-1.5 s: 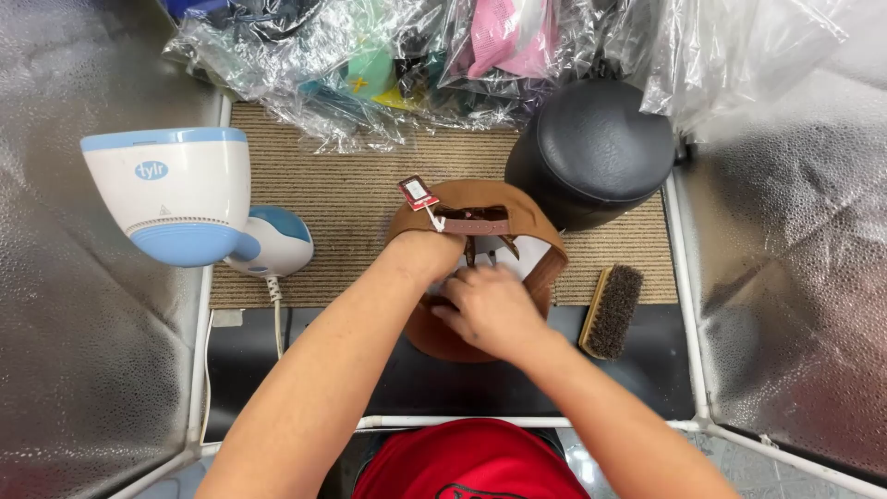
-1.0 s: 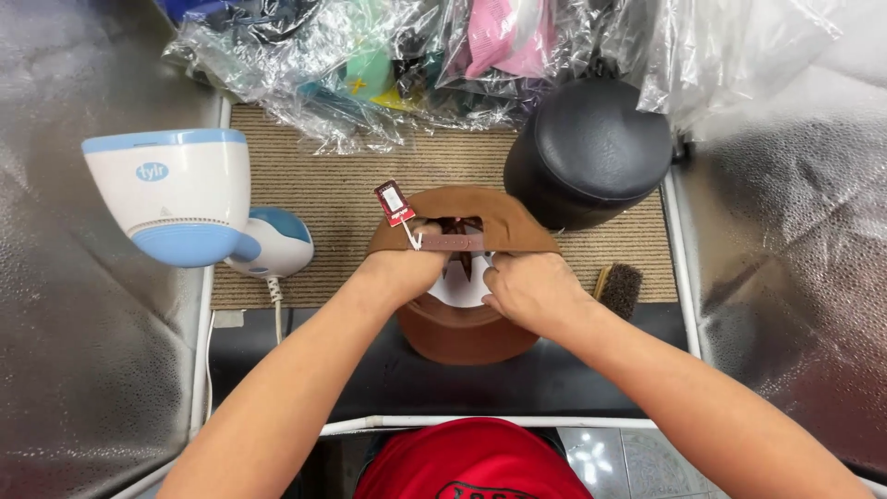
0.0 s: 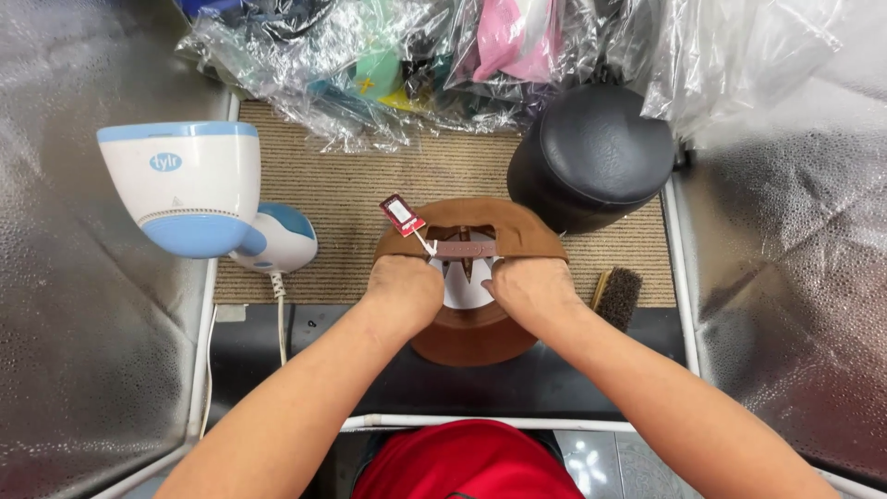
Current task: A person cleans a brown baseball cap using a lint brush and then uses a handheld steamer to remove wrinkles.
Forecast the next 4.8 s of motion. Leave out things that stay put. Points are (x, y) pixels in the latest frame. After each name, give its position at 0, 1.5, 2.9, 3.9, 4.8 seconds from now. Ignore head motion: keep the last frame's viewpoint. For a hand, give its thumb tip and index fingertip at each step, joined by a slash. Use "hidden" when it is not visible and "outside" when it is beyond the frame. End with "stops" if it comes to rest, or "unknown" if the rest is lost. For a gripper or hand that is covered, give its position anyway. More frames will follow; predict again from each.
brown baseball cap: (470, 272) (544, 306) (490, 284) (483, 252) (481, 256)
left hand: (420, 284)/(416, 292) (533, 272)/(533, 201) (442, 201)/(416, 226) (457, 148)/(430, 158) (452, 147)/(452, 141)
right hand: (468, 284)/(499, 267) (584, 245)/(562, 208) (547, 214)/(544, 224) (542, 167)/(538, 127) (530, 173)/(536, 162)

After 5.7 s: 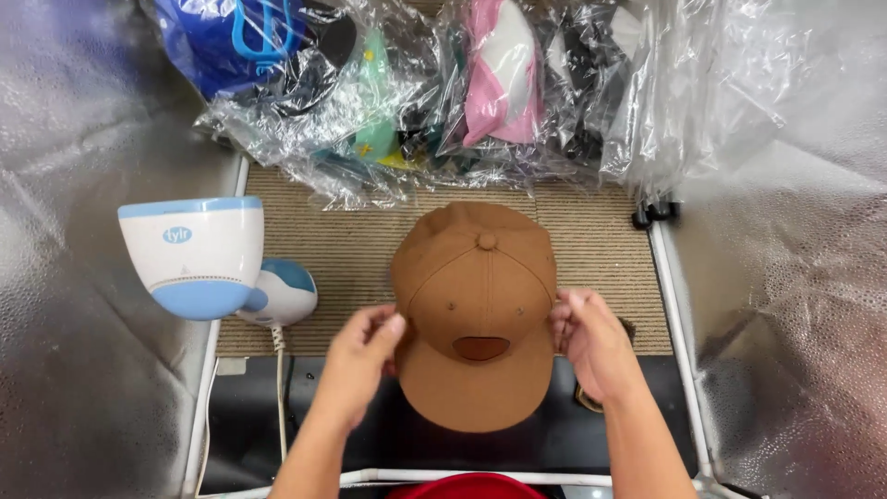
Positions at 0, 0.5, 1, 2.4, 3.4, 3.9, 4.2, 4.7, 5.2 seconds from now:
wooden bristle brush: (589, 388) (589, 388) (589, 388) (589, 388) (589, 388) (589, 388) (607, 369) (585, 270) (558, 206)
left hand: (397, 321)/(399, 308) (405, 344)/(407, 331) (420, 216)/(414, 214) (406, 258)/(406, 265) (413, 309)/(417, 254) (445, 341)/(407, 300) (494, 354)/(456, 292) (510, 357)/(483, 325) (509, 359)/(485, 326)
right hand: (575, 295)/(563, 299) (534, 336)/(534, 328) (492, 213)/(491, 214) (532, 246)/(515, 244) (521, 253)/(522, 263) (580, 308)/(616, 301) (600, 326)/(610, 306) (574, 347)/(596, 284) (556, 243)/(539, 211)

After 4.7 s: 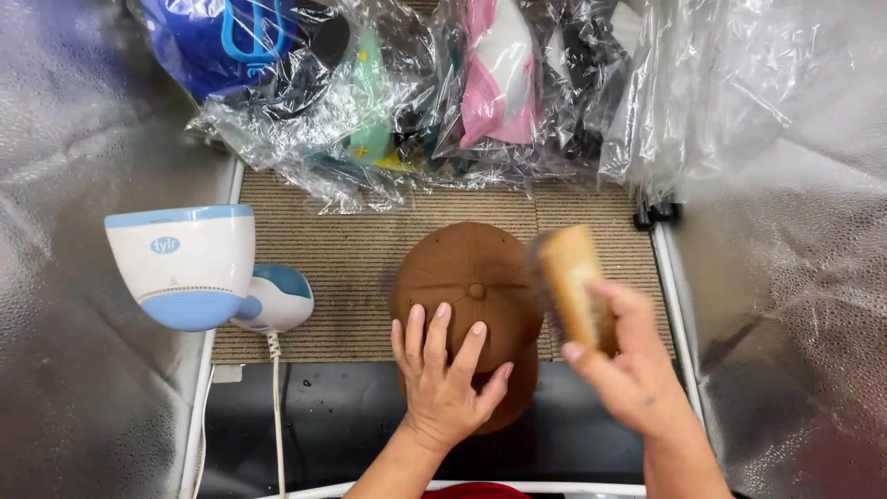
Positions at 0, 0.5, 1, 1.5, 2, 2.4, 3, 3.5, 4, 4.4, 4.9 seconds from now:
wooden bristle brush: (574, 288) (549, 222) (432, 274) (420, 274) (482, 235) (492, 260) (595, 333) hidden (585, 271) (592, 332) (598, 322)
left hand: (507, 362)/(480, 330) (507, 364)/(482, 332) (508, 371)/(479, 335) (504, 367)/(477, 335) (505, 369)/(477, 336) (477, 350)/(462, 317) (449, 232)/(448, 220) (456, 224)/(449, 230) (455, 217)/(445, 234) stops
right hand: (573, 351)/(595, 287) (554, 245)/(537, 213) (467, 319)/(449, 292) (474, 297)/(450, 276) (507, 228)/(497, 226) (520, 264)/(513, 235) (581, 305)/(583, 277) (557, 272)/(569, 244) (552, 259)/(551, 240) (565, 318)/(567, 308) (573, 300)/(577, 287)

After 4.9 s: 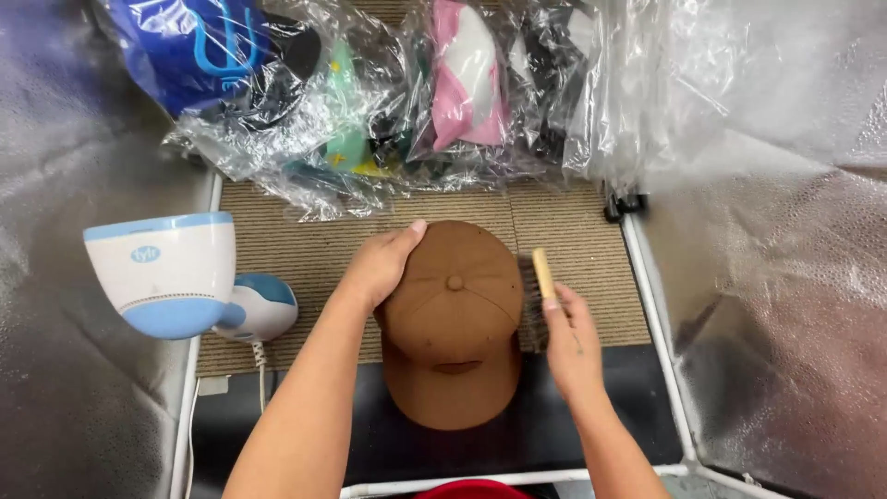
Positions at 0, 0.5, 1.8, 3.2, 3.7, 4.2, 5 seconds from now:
brown baseball cap: (452, 320) (446, 329) (427, 351) (452, 329) (447, 326) (449, 326) (454, 331)
wooden bristle brush: (541, 294) (451, 272) (503, 275) (360, 277) (364, 318) (361, 321) (436, 252)
left hand: (434, 220)/(426, 240) (429, 208)/(421, 223) (500, 295)/(513, 267) (355, 296)/(343, 278) (362, 339)/(356, 326) (358, 338)/(347, 322) (431, 279)/(421, 243)
right hand: (549, 297)/(553, 285) (472, 304)/(461, 276) (428, 368)/(440, 327) (453, 343)/(467, 311) (460, 306)/(479, 286) (455, 336)/(479, 293) (453, 352)/(461, 322)

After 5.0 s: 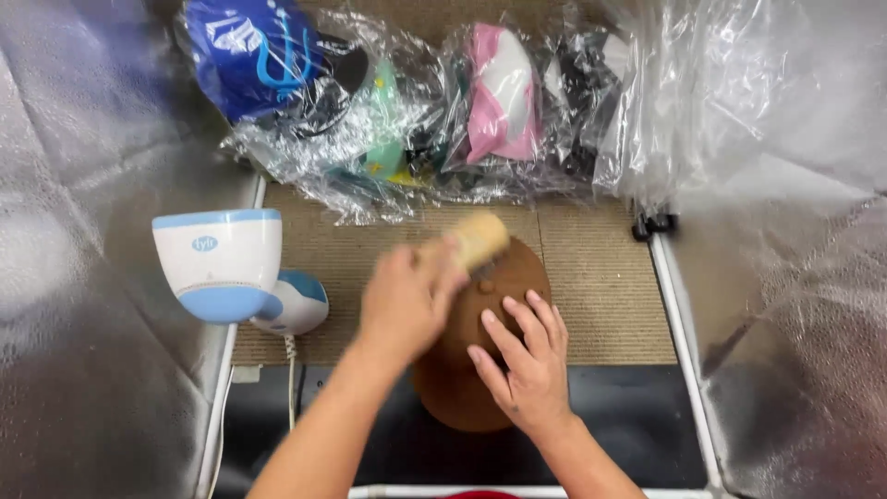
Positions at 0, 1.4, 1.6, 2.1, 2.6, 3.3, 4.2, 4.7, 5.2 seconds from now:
brown baseball cap: (478, 327) (464, 339) (471, 317) (475, 323) (476, 323) (475, 327) (484, 330) (485, 323) (480, 294)
wooden bristle brush: (464, 249) (531, 277) (462, 210) (484, 209) (475, 223) (494, 256) (458, 285) (438, 285) (448, 363)
left hand: (458, 276)/(450, 241) (516, 294)/(534, 269) (459, 207)/(451, 207) (482, 206)/(475, 208) (474, 242)/(474, 217) (485, 287)/(484, 251) (466, 323)/(447, 286) (443, 322)/(423, 285) (463, 388)/(454, 348)
right hand: (476, 347)/(486, 318) (472, 344)/(481, 313) (471, 341)/(482, 312) (471, 346)/(483, 315) (476, 346)/(485, 315) (476, 346)/(488, 316) (516, 271)/(525, 257) (519, 260)/(513, 253) (474, 386)/(447, 341)

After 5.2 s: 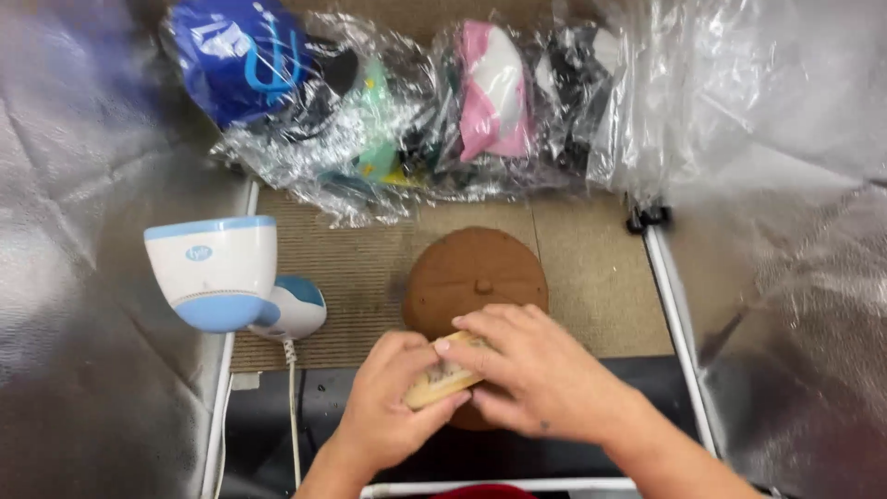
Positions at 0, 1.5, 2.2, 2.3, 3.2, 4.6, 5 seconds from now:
brown baseball cap: (475, 301) (470, 316) stops
wooden bristle brush: (446, 370) (499, 290) (492, 304) (563, 281) (427, 391) (518, 368) (486, 368)
left hand: (462, 394)/(452, 354) (464, 219)/(449, 213) (468, 225)/(459, 216) stops
right hand: (473, 392)/(445, 348) (506, 325)/(515, 282) (509, 343)/(509, 338) (565, 297)/(579, 269) (428, 416)/(427, 391) (524, 369)/(520, 363) (505, 393)/(506, 348)

